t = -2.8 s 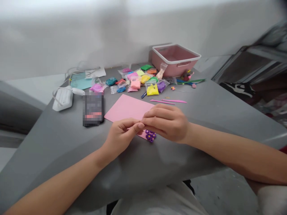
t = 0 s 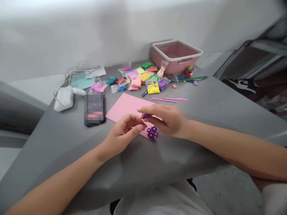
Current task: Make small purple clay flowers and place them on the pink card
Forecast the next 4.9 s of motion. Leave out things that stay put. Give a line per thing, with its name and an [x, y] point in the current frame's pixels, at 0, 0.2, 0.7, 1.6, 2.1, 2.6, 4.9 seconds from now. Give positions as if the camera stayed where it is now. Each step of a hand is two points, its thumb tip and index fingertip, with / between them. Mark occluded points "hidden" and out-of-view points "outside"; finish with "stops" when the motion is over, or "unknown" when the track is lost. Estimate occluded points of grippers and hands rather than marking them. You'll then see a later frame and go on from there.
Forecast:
small piece of purple clay: [146, 116] [145, 117] [143, 120] [148, 116] [151, 114] [151, 113] hidden
left hand: [146, 125]/[144, 124] [142, 123]/[139, 125] [142, 124]/[140, 125] [104, 108]/[107, 99] [89, 104]/[93, 100] [87, 105]/[90, 108] unknown
right hand: [146, 119]/[140, 117] [144, 124]/[143, 123] [145, 122]/[141, 122] [144, 119]/[146, 119] [146, 118]/[146, 117] [146, 117]/[146, 117] [147, 113]/[144, 114]

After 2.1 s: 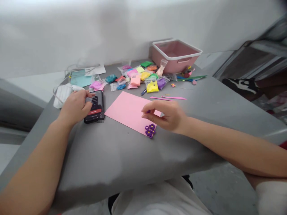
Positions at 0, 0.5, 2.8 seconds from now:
left hand: [88, 101]/[93, 98] [86, 102]/[89, 105] unknown
right hand: [143, 115]/[144, 114] [144, 114]/[144, 114] [145, 110]/[142, 111]

